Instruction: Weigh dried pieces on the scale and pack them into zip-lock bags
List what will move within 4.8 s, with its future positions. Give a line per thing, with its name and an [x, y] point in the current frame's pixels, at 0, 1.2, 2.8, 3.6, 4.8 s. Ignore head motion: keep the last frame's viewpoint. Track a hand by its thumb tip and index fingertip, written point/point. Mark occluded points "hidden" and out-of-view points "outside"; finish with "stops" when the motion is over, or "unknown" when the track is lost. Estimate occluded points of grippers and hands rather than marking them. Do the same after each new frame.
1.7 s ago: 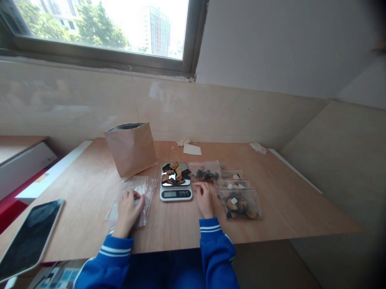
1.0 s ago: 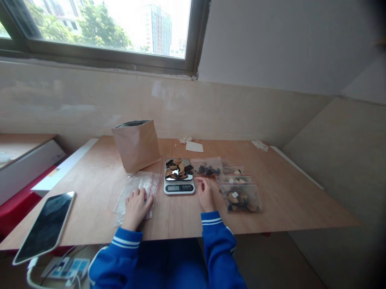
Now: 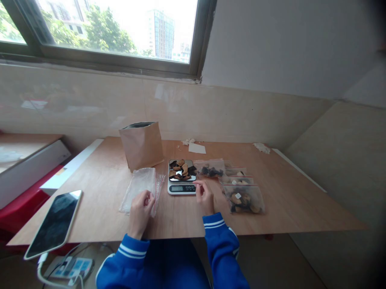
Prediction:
clear zip-lock bag: [141, 188] [151, 179] [156, 177] [153, 178] [156, 176]
pile of dried brown pieces: [182, 170] [178, 171] [174, 170] [176, 169] [177, 167]
left hand: [152, 195]/[151, 203] [146, 180]/[146, 189] [150, 177]/[152, 182] [145, 178]/[148, 184] [149, 177]/[150, 182]
right hand: [197, 186]/[192, 185] [181, 177]/[181, 171] [180, 160]/[176, 160] [171, 174]/[173, 169] [178, 170]/[176, 162]

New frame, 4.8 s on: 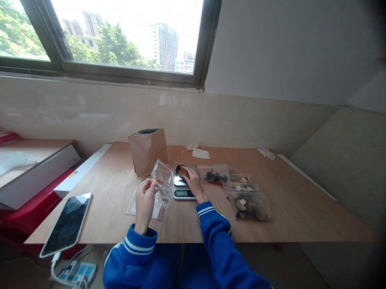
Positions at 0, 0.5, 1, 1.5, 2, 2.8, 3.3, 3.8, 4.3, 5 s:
clear zip-lock bag: [162, 181] [165, 182] [161, 182] [162, 183] [164, 185] [165, 181] [167, 178] [178, 193] [180, 196] [181, 198]
pile of dried brown pieces: [182, 172] [170, 165] [160, 182] [161, 182] [162, 181] [163, 179] [164, 179] [177, 196] [180, 198] [181, 201]
left hand: [156, 181]/[157, 186] [159, 180]/[160, 182] [154, 182]/[155, 186] [155, 182]/[156, 188] [156, 180]/[157, 182] [157, 183]/[160, 187] [158, 184]/[161, 187] [160, 184]/[160, 181] [165, 187]/[166, 187] [165, 188]/[165, 190]
right hand: [182, 175]/[181, 167] [167, 165]/[169, 158] [177, 169]/[178, 161] [182, 168]/[178, 167] [163, 167]/[158, 164] [179, 172]/[175, 166] [174, 193]/[182, 171] [191, 182]/[182, 182] [198, 186]/[192, 186] [201, 189]/[197, 190]

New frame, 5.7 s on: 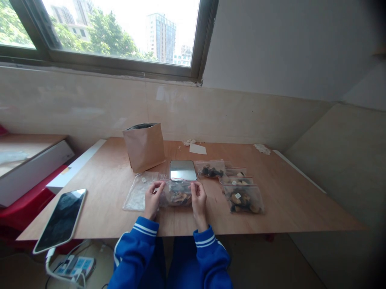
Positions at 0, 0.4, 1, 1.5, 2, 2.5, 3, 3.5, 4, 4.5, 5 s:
right hand: [193, 184]/[191, 184] [194, 184]/[193, 183] [191, 184]/[190, 184] [194, 184]/[192, 184] [170, 186]/[168, 188] [170, 184]/[169, 187] [171, 186]/[171, 188] [175, 185]/[175, 188] [180, 185]/[179, 187] [186, 184]/[183, 188] [195, 178]/[188, 185]

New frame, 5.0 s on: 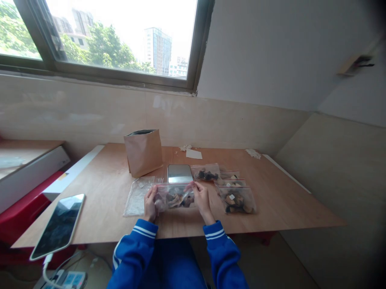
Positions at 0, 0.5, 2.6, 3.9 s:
clear zip-lock bag: [177, 197] [213, 181] stops
brown paper pouch: [144, 153] [144, 153] [152, 171] [150, 167]
pile of dried brown pieces: [179, 199] [214, 186] stops
left hand: [157, 186]/[162, 188] [152, 176]/[150, 169] [151, 180]/[153, 175] [142, 170]/[143, 165]
right hand: [193, 180]/[186, 187] [224, 163]/[223, 169] unknown

